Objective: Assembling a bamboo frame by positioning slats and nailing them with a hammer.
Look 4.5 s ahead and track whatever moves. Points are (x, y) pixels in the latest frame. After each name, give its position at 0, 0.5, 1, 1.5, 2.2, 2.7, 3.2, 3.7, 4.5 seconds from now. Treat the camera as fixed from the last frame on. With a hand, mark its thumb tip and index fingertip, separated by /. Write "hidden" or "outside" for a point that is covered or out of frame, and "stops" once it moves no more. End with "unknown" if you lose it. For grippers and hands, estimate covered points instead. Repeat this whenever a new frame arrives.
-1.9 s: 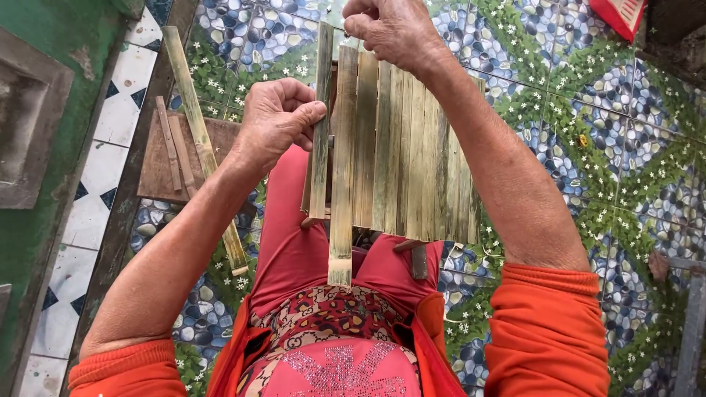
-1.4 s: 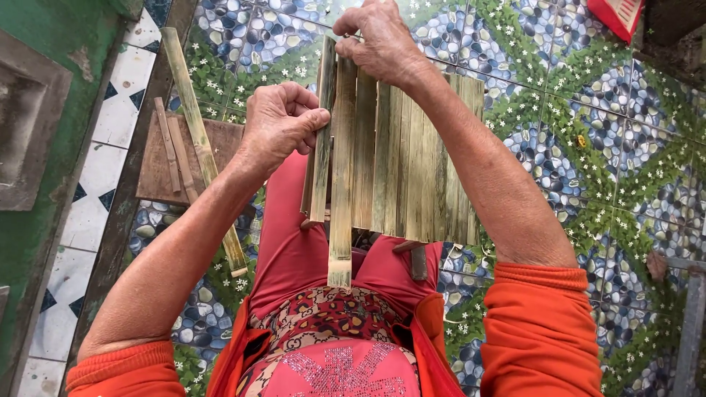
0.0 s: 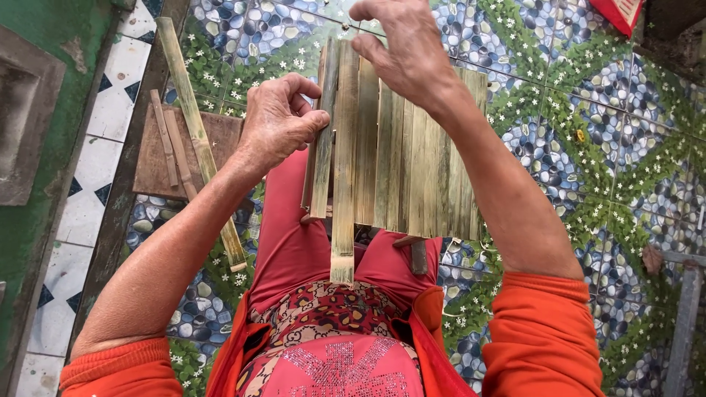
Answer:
left hand: (320, 118)/(322, 101) (320, 118)/(322, 100) (317, 119)/(322, 99) (316, 120)/(322, 102) (318, 123)/(321, 102) (314, 123)/(321, 106) (327, 46)/(335, 34) (323, 50)/(334, 36) (334, 50)/(322, 25)
right hand: (355, 38)/(353, 18) (369, 248)/(351, 231) (344, 244)/(328, 235) (336, 247)/(325, 240) (330, 248)/(321, 240) (333, 251)/(320, 240) (334, 251)/(321, 240) (334, 249)/(323, 241) (372, 242)/(378, 223)

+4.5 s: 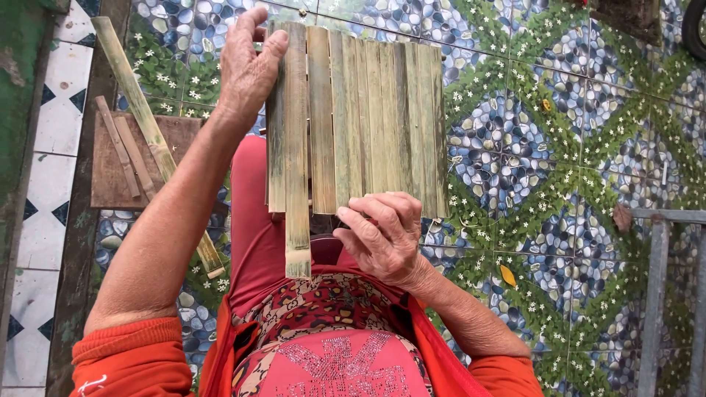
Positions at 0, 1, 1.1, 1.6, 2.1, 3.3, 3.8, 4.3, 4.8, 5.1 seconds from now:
left hand: (280, 34)/(265, 8) (291, 54)/(273, 28) (287, 53)/(265, 23) (279, 74)/(264, 51) (284, 78)/(257, 47) (305, 94)/(260, 41) (293, 67)/(270, 26) (331, 34)/(321, 43) (331, 34)/(330, 40) (329, 35)/(328, 42)
right hand: (337, 231)/(341, 211) (316, 212)/(316, 199) (325, 216)/(332, 188) (443, 134)/(449, 103) (427, 139)/(448, 105) (430, 134)/(449, 102) (430, 135)/(449, 103) (334, 244)/(350, 161) (322, 215)/(338, 153) (320, 214)/(341, 151)

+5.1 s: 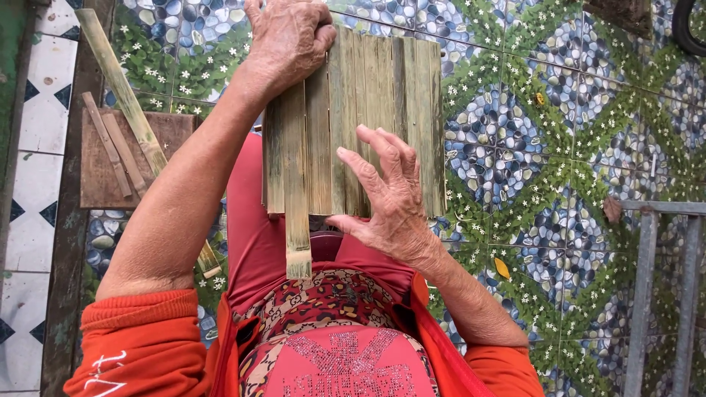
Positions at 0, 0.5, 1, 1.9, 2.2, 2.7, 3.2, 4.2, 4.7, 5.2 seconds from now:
bamboo slat panel: (353, 124) (355, 121) (354, 119) (354, 120) (355, 121) (357, 114) (348, 117) (319, 158) (318, 152) (325, 138)
dark green bamboo slat: (275, 119) (275, 119) (277, 111) (276, 114) (277, 113) (274, 105) (267, 106) (235, 151) (232, 144) (242, 132)
long pale bamboo slat: (295, 149) (297, 146) (295, 146) (295, 149) (296, 148) (293, 140) (285, 141) (255, 179) (253, 173) (261, 160)
left hand: (327, 30)/(326, 36) (268, 77)/(217, 28) (311, 122)/(277, 125) (326, 131)/(281, 122) (333, 132)/(286, 120) (337, 123)/(294, 113) (319, 131)/(275, 117) (275, 187)/(237, 165) (278, 175)/(239, 158) (292, 156)/(250, 142)
right hand: (321, 215)/(342, 151) (473, 124)/(468, 109) (418, 117)/(420, 113) (399, 120)/(413, 116) (401, 119)/(415, 117) (405, 110)/(419, 109) (399, 119)/(413, 112) (367, 174)/(390, 156) (368, 160)/(392, 142) (372, 141)/(392, 129)

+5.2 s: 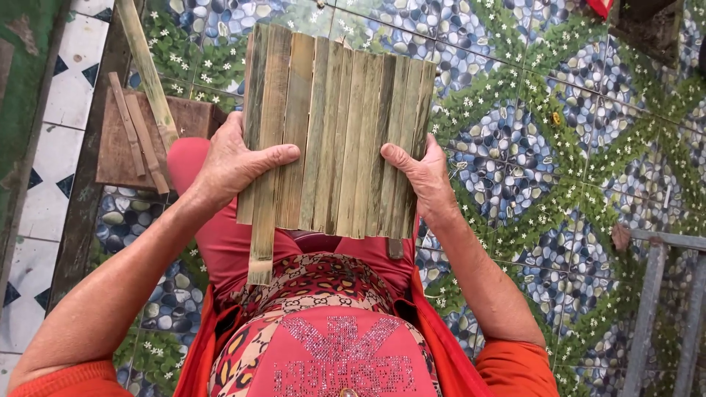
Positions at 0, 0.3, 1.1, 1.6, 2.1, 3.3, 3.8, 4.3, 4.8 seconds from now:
bamboo slat panel: (333, 137) (340, 134) (352, 133) stops
dark green bamboo slat: (253, 124) (256, 119) (275, 120) stops
long pale bamboo slat: (269, 152) (273, 153) (291, 155) stops
left hand: (300, 151)/(261, 134) (308, 142)/(271, 128) (326, 141)/(289, 130) (334, 142)/(294, 131) stops
right hand: (379, 144)/(400, 134) (394, 137)/(409, 133) (430, 136)/(429, 137) (435, 153)/(471, 112) (337, 243)/(358, 172) (352, 233)/(359, 194) (361, 241)/(366, 198) (365, 231)/(371, 197) (378, 237)/(389, 197)

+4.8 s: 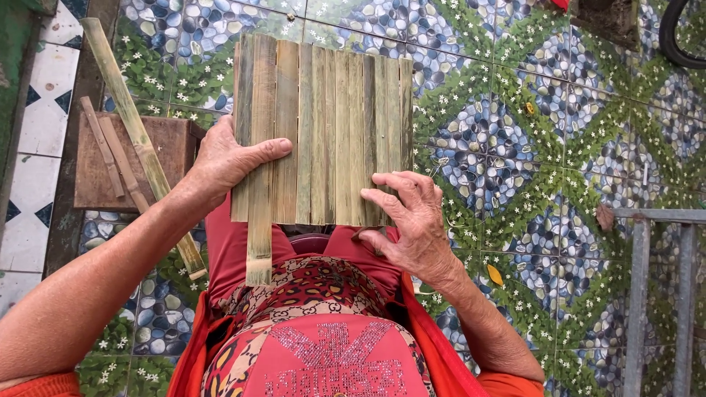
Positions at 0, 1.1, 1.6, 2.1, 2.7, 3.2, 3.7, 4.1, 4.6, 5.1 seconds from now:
bamboo slat panel: (322, 133) (323, 134) (323, 137) (326, 137) (326, 138) (310, 125) (274, 131) (265, 123) (271, 120) (263, 125)
dark green bamboo slat: (244, 126) (244, 127) (245, 131) (247, 130) (247, 130) (220, 113) (182, 103) (198, 65) (223, 54) (223, 39)
long pale bamboo slat: (261, 159) (262, 160) (263, 163) (265, 162) (265, 164) (239, 148) (195, 139) (194, 107) (208, 93) (206, 73)
left hand: (304, 142)/(265, 136) (304, 145)/(263, 138) (293, 146)/(254, 139) (293, 146)/(255, 140) (293, 145)/(255, 141) (281, 141)/(242, 123) (227, 141)/(205, 106) (230, 115)/(221, 77) (242, 106)/(242, 70) (235, 99)/(247, 59)
right hand: (357, 233)/(363, 192) (305, 185)/(306, 121) (303, 191)/(299, 123) (417, 112)/(443, 90) (381, 140)/(392, 135) (368, 133)/(380, 126) (339, 163)/(348, 144) (327, 166)/(340, 152) (319, 178)/(320, 180) (312, 199)/(300, 196)

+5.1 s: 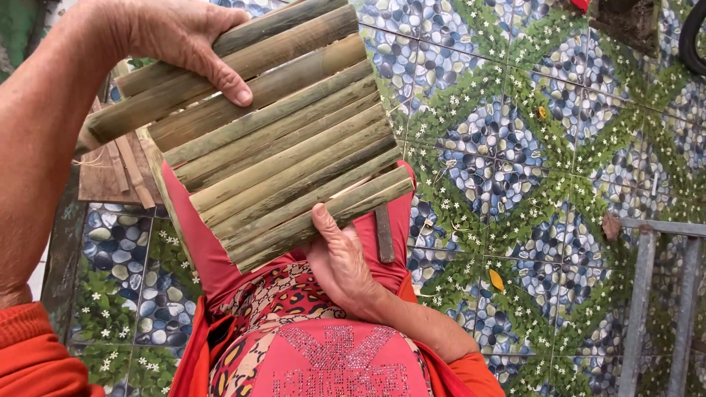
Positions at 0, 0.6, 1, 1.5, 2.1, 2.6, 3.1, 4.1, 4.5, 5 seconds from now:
bamboo slat panel: (271, 130) (298, 144) (296, 149) (290, 152) (291, 156) (296, 158) stops
dark green bamboo slat: (234, 41) (274, 60) (275, 61) (261, 66) (246, 75) (254, 79) (249, 80) (252, 81) (244, 87) (244, 87)
long pale bamboo slat: (215, 75) (252, 86) (250, 93) (239, 98) (231, 109) (240, 113) (235, 113) (238, 116) stops
left hand: (244, 104)/(257, 61) (279, 115)/(288, 82) (292, 126)/(265, 72) (274, 150)/(248, 82) (266, 159)/(236, 93) (274, 162)/(246, 98) (268, 163)/(244, 99) (271, 169)/(254, 82) (276, 166)/(280, 62) (277, 168)/(270, 55)
right hand: (319, 208)/(306, 202) (327, 231)/(325, 238) (326, 242)/(363, 257) (329, 241)/(361, 249) (350, 221)/(326, 221) (349, 217)/(332, 215) (340, 232)/(329, 230) (336, 228)/(326, 219) (339, 220)/(328, 216) (342, 221)/(333, 224)

